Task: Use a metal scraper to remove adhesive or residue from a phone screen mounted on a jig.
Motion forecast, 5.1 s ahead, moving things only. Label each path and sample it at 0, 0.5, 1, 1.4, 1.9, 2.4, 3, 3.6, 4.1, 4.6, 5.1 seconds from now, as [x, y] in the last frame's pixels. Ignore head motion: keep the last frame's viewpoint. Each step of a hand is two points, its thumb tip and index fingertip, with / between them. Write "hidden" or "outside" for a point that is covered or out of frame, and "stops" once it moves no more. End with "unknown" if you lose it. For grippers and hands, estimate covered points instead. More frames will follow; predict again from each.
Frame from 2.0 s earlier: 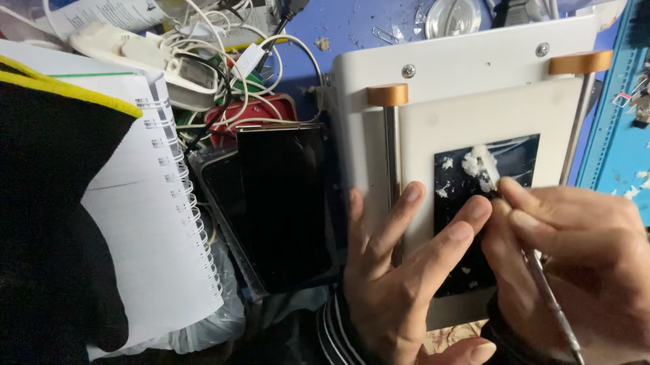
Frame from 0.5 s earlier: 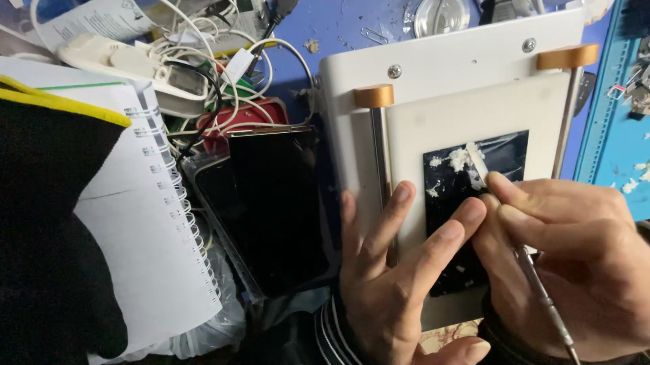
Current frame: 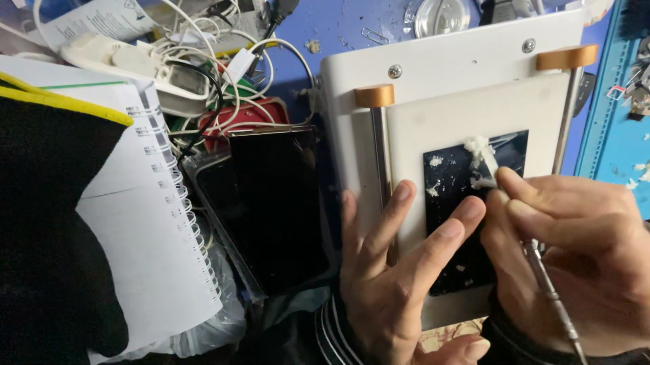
metal scraper: [532, 253] [529, 260] [528, 267] [525, 252] [537, 262] [535, 262] [534, 265] [529, 259] [525, 273] [528, 280] [518, 300]
right hand: [498, 196]/[508, 226] [490, 216]/[534, 232] [488, 222]/[533, 236] [486, 205]/[529, 220] [497, 214]/[544, 215] [500, 208]/[520, 248] [495, 222]/[543, 229] [490, 218]/[521, 233] [482, 226]/[532, 236] [491, 234]/[532, 242] [480, 261]/[510, 272]

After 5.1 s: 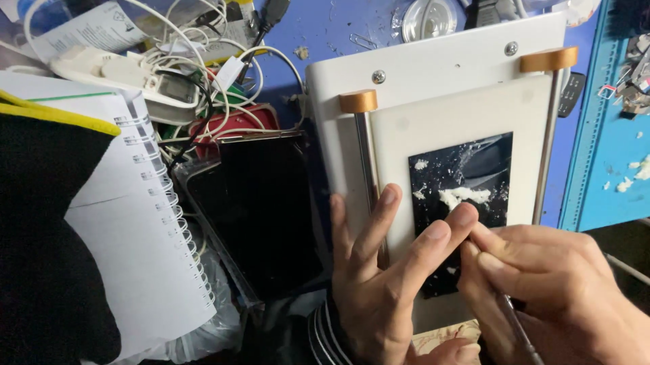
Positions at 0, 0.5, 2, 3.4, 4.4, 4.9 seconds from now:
metal scraper: [503, 300] [507, 300] [512, 287] [528, 302] stops
left hand: [480, 327]/[441, 241] [481, 329]/[445, 234] [478, 335]/[442, 235] [484, 346]/[461, 237] [482, 343]/[470, 232] [474, 340]/[470, 230]
right hand: [466, 262]/[493, 272] [473, 251]/[501, 265] [483, 250]/[486, 260] [486, 265]/[525, 281] [492, 256]/[519, 281] [496, 260]/[518, 265]

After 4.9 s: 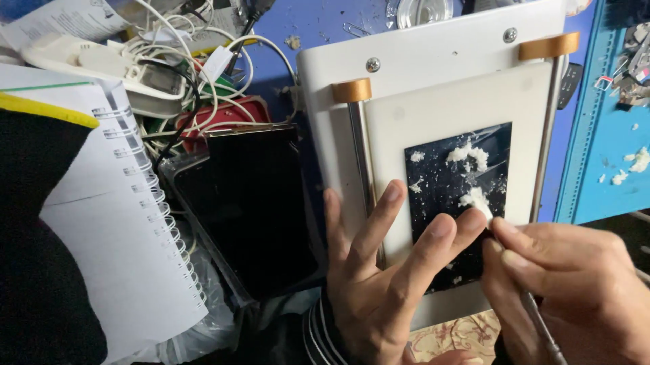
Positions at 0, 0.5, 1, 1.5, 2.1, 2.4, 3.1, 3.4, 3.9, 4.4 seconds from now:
metal scraper: [527, 298] [529, 291] [534, 290] [532, 292] [525, 277] [528, 279] [526, 281] [529, 293] [532, 290] [530, 276]
left hand: [474, 340]/[470, 226] [480, 344]/[460, 229] [482, 343]/[461, 229] [483, 342]/[469, 225] [481, 340]/[451, 231] stops
right hand: [497, 256]/[519, 262] [491, 251]/[509, 260] [494, 253]/[531, 257] [497, 247]/[510, 267] [490, 236]/[526, 241] [491, 242]/[531, 250] [486, 240]/[522, 246] [490, 258]/[489, 257] [497, 254]/[497, 257] [489, 233]/[536, 233]

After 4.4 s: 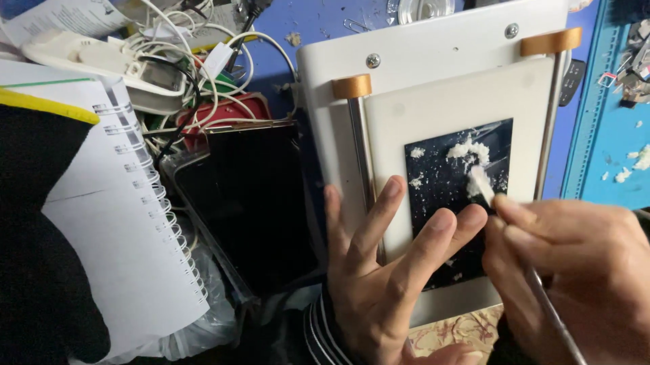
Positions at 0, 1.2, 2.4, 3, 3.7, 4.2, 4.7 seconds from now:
metal scraper: [531, 275] [529, 282] [533, 265] [524, 251] [538, 260] stops
left hand: [482, 342]/[456, 229] [471, 338]/[450, 225] [488, 316]/[449, 206] [472, 275]/[446, 205] [468, 274]/[440, 203] stops
right hand: [491, 232]/[537, 232] [488, 243]/[510, 247] [495, 225]/[517, 221] [491, 214]/[494, 217] [504, 221]/[503, 224] [499, 232]/[496, 236] [500, 230]/[499, 233]

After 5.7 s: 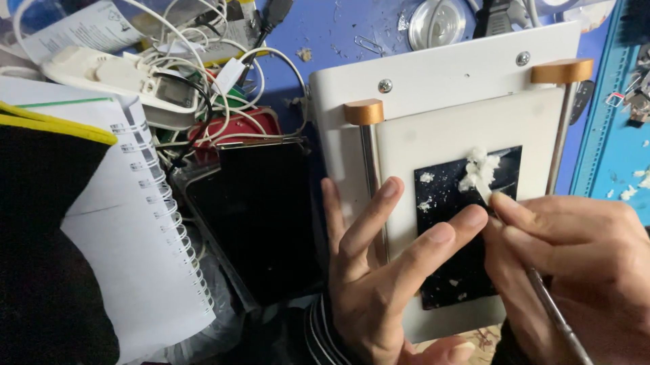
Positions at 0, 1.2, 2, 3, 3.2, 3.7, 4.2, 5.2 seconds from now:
metal scraper: [532, 276] [532, 273] [542, 291] [539, 280] [536, 284] [544, 267] [543, 269] [526, 293]
left hand: [480, 327]/[450, 234] [478, 332]/[454, 238] [477, 334]/[458, 235] [481, 333]/[456, 233] [482, 332]/[458, 230] [484, 334]/[460, 232] [483, 334]/[462, 233] [490, 342]/[462, 238]
right hand: [502, 240]/[491, 233] [495, 229]/[508, 239] [504, 253]/[503, 263] [506, 226]/[545, 238] [501, 239]/[534, 247] [509, 219]/[547, 228] [506, 219]/[552, 241] [484, 245]/[505, 278]

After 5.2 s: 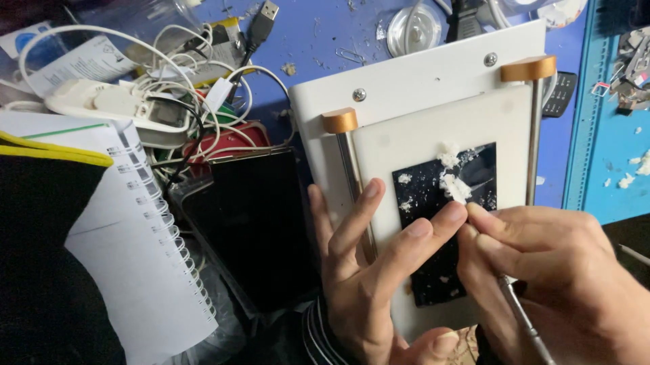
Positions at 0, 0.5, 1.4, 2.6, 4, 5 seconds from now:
metal scraper: [505, 284] [515, 277] [511, 283] [534, 274] [525, 279] [536, 257]
left hand: [456, 328]/[431, 231] [460, 322]/[431, 228] [457, 330]/[434, 232] [456, 327]/[431, 237] [473, 330]/[442, 229] [468, 323]/[437, 229]
right hand: [464, 240]/[484, 270] [475, 241]/[506, 249] [469, 244]/[514, 260] [500, 220]/[532, 232] [485, 234]/[522, 253] [496, 212]/[536, 228]

